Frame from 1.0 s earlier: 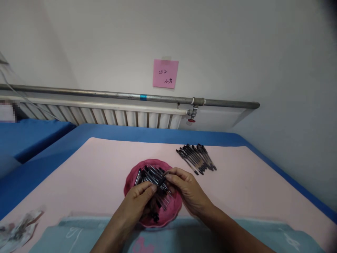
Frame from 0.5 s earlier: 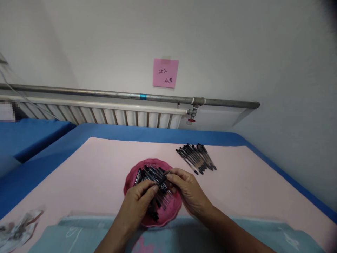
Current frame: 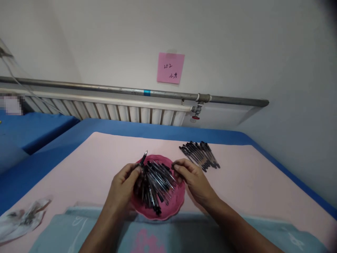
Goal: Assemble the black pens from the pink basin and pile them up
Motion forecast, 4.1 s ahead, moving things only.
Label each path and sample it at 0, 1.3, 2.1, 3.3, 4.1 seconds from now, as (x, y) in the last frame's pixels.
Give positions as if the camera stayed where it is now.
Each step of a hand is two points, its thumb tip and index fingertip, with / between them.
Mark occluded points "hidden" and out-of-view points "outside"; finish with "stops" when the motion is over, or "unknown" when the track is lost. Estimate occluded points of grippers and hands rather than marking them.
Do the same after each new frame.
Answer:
black pen with clear barrel: (141, 165) (158, 169) (154, 170) (151, 165) (190, 155)
black pen cap: (174, 166) (174, 153) (172, 158) (153, 154) hidden
left hand: (142, 166)/(144, 169) (153, 177)/(153, 179) (150, 176)/(150, 180) (154, 173)/(151, 169) (138, 165)/(138, 164)
right hand: (174, 166)/(172, 167) (172, 155)/(173, 148) (172, 161)/(169, 160) (151, 185)/(152, 183) (192, 161)/(191, 161)

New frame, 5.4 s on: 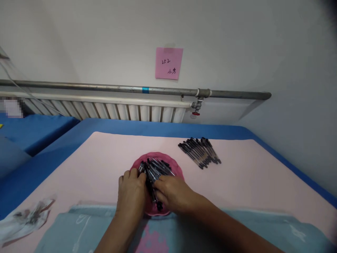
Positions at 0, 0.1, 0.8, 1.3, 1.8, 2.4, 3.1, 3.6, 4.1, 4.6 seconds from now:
thin pen refill: hidden hidden hidden (137, 165) (140, 168) (129, 164) (127, 163) (129, 163) (149, 175) (143, 169)
left hand: (142, 178)/(144, 180) (142, 179)/(144, 182) (143, 171)/(145, 173) (142, 164)/(142, 171) (144, 169)/(143, 173) (131, 160)/(130, 162) (128, 160)/(129, 160) (129, 159)/(130, 162) (155, 173)/(155, 171) (147, 167)/(147, 165)
right hand: (157, 192)/(157, 193) (153, 193)/(156, 193) (157, 180)/(156, 187) (165, 176)/(164, 178) (165, 179)/(163, 178) (158, 177)/(156, 180) (159, 180)/(158, 183) (160, 181)/(159, 185) (157, 182)/(156, 185) (163, 171)/(158, 173)

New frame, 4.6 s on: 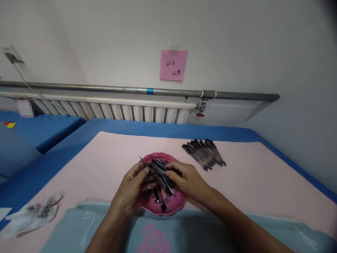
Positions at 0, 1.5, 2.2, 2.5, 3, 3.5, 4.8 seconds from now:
black pen with clear barrel: (172, 171) (174, 163) (169, 167) (169, 167) (168, 168) (166, 170) (149, 175)
thin pen refill: (148, 169) (145, 183) (163, 177) (164, 176) hidden hidden hidden
left hand: (152, 167)/(151, 165) (153, 166)/(155, 169) (165, 175)/(169, 177) (166, 175)/(168, 177) (166, 174)/(169, 177) (165, 174)/(167, 178) (155, 166)/(156, 169)
right hand: (167, 172)/(162, 174) (171, 165)/(167, 162) (174, 157)/(174, 155) (174, 158)/(175, 156) (174, 160)/(175, 157) (171, 165)/(173, 164) (169, 199)/(165, 205)

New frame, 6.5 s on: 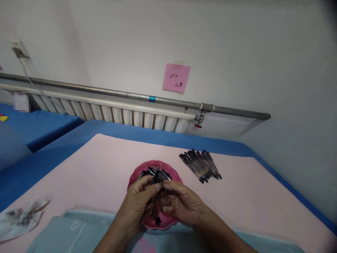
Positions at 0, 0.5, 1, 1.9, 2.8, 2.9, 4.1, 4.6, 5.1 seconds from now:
black pen with clear barrel: (155, 186) (155, 184) (157, 186) (165, 182) (162, 184) (162, 183) (153, 180) (156, 182) (159, 185)
left hand: (162, 183)/(160, 182) (161, 181)/(156, 184) (163, 181)/(158, 186) (165, 182)/(162, 195) (165, 182)/(161, 196) (165, 183)/(163, 196) (158, 177)/(152, 191) (159, 177)/(152, 192) (162, 183)/(158, 195)
right hand: (163, 185)/(163, 186) (161, 186)/(160, 177) (163, 178)/(160, 178) (174, 168)/(173, 168) (167, 178)/(167, 171) (168, 175)/(165, 172) (175, 164)/(162, 171) (175, 165)/(161, 172) (164, 178)/(164, 179)

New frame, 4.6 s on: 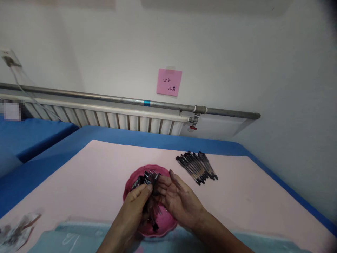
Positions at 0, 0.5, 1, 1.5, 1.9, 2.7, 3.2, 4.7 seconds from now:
black pen with clear barrel: (151, 187) (155, 190) (155, 191) (142, 189) (132, 185) (135, 183) (135, 181) (139, 181)
left hand: (154, 182)/(147, 198) (158, 187)/(154, 200) (158, 190)/(156, 202) (147, 180)/(146, 193) (139, 175)/(138, 177) (137, 175)/(138, 175) (141, 179)/(142, 172) (147, 178)/(147, 176)
right hand: (171, 169)/(156, 177) (159, 182)/(159, 183) (160, 182)/(159, 182) (172, 168)/(168, 170) (171, 196)/(169, 204) (165, 199)/(164, 205) (157, 191)/(158, 191) (155, 195)/(156, 189)

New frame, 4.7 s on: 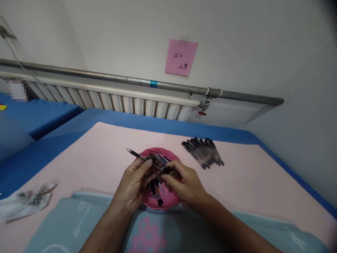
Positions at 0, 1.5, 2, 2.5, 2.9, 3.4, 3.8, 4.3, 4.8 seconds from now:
black pen with clear barrel: (146, 161) (144, 159) (126, 155) (129, 155) (137, 155) (156, 161) (158, 166) (158, 170) (158, 163)
black pen cap: hidden hidden hidden hidden (158, 153) (173, 154) (173, 156) (169, 164) (166, 152)
left hand: (154, 158)/(154, 157) (153, 158)/(154, 157) (134, 149)/(134, 151) (139, 155)/(136, 159) (142, 153)/(140, 165) (151, 166)/(154, 169) (152, 171)/(155, 173) (153, 174)/(158, 175) (157, 165)/(156, 156)
right hand: (162, 175)/(163, 170) (161, 176)/(161, 180) (168, 163)/(165, 166) (150, 179)/(141, 181) (158, 159)/(151, 153) (169, 157)/(167, 154) (171, 160)/(168, 157) (168, 169)/(162, 166) (160, 167)/(159, 162)

